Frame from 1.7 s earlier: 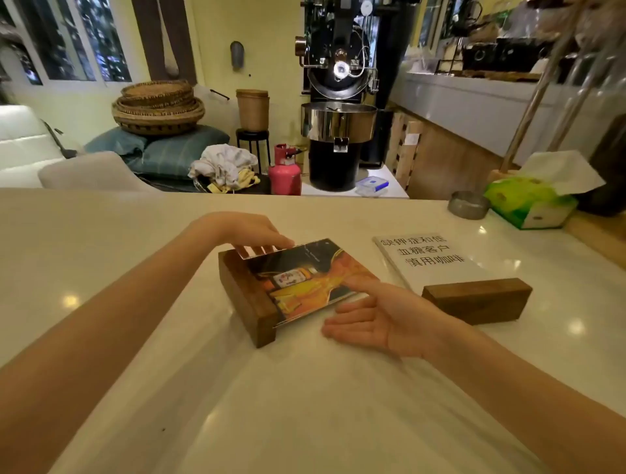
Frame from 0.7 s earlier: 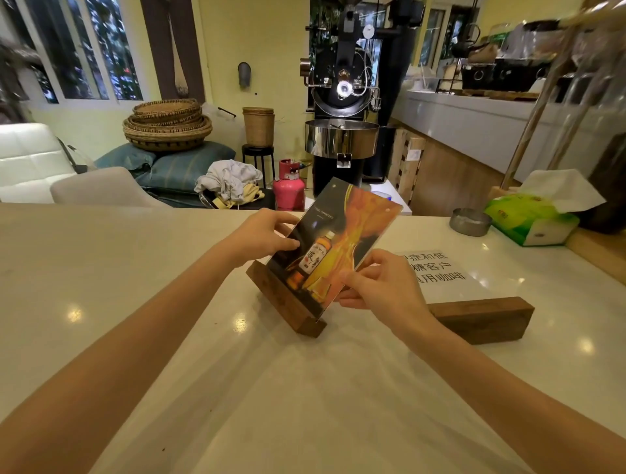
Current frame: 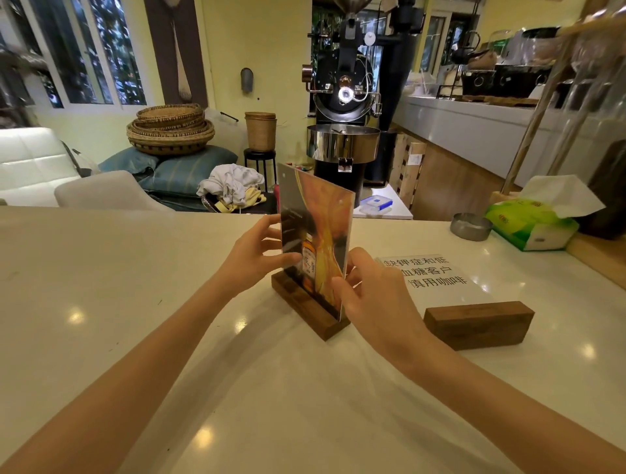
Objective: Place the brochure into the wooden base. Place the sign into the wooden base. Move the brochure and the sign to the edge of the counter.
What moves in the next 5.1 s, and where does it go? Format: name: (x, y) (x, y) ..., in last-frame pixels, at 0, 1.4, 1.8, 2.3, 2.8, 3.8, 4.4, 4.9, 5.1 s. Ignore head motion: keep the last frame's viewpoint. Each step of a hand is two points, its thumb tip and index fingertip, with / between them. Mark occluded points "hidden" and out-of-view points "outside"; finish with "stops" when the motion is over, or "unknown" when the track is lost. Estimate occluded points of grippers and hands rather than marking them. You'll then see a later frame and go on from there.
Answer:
colorful brochure stand with wooden base: (315, 252) (319, 243) (319, 243) (319, 243) (319, 243) (319, 243) (313, 252) (326, 251) (348, 248)
white text sign with wooden base: (446, 292) (445, 294) (451, 287) (463, 248) (463, 253) (470, 261) (467, 259) (467, 261) (476, 263)
left hand: (302, 255)/(293, 217) (415, 303)/(408, 303) (425, 305)/(407, 289) (427, 273)/(413, 241) (420, 276)/(411, 250) (382, 301)/(384, 285) (324, 292)/(290, 232) (337, 293)/(304, 225) (358, 288)/(327, 221)
right hand: (330, 273)/(340, 273) (481, 297)/(478, 294) (480, 298)/(476, 290) (488, 279)/(496, 259) (487, 288)/(501, 271) (485, 296)/(483, 265) (476, 292)/(475, 265) (479, 293)/(474, 265) (494, 298)/(488, 271)

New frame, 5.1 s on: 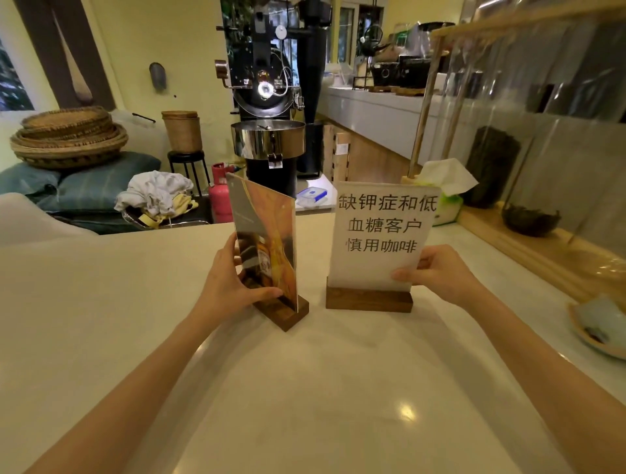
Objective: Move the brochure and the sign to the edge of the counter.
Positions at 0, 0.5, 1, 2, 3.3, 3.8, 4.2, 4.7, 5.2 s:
colorful brochure stand with wooden base: (267, 251) (338, 230) (415, 212) (483, 201) (501, 195) (499, 195) (503, 193) stops
white text sign with wooden base: (379, 247) (443, 244) (522, 242) (556, 239) (562, 244) stops
left hand: (280, 288)/(244, 228) (349, 264)/(319, 211) (422, 247)/(394, 200) (482, 239)/(463, 187) (481, 238)/(479, 231) (475, 239)/(477, 231) (479, 238)/(481, 232) (484, 244)/(489, 239) (504, 255)/(515, 249)
right hand: (393, 277)/(389, 253) (458, 273)/(455, 252) (534, 272)/(538, 256) (569, 267)/(581, 256) (530, 152)/(532, 157) (519, 158)/(523, 163) (524, 154)/(525, 160) (530, 154)/(538, 168) (563, 177)/(564, 179)

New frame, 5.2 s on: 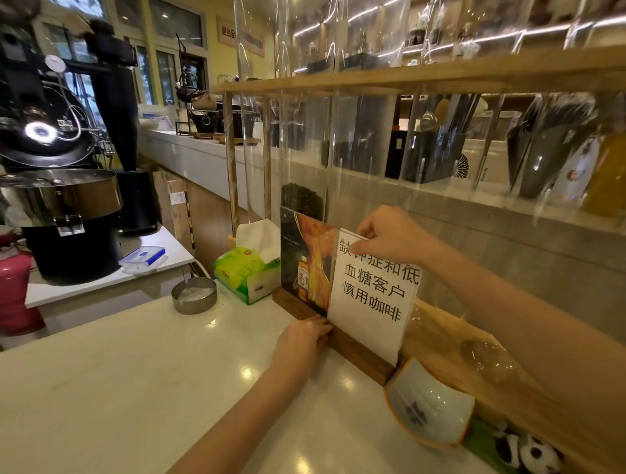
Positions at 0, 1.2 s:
left hand: (324, 331)/(335, 317) (330, 343)/(335, 325)
right hand: (349, 247)/(352, 247) (346, 249)/(345, 227)

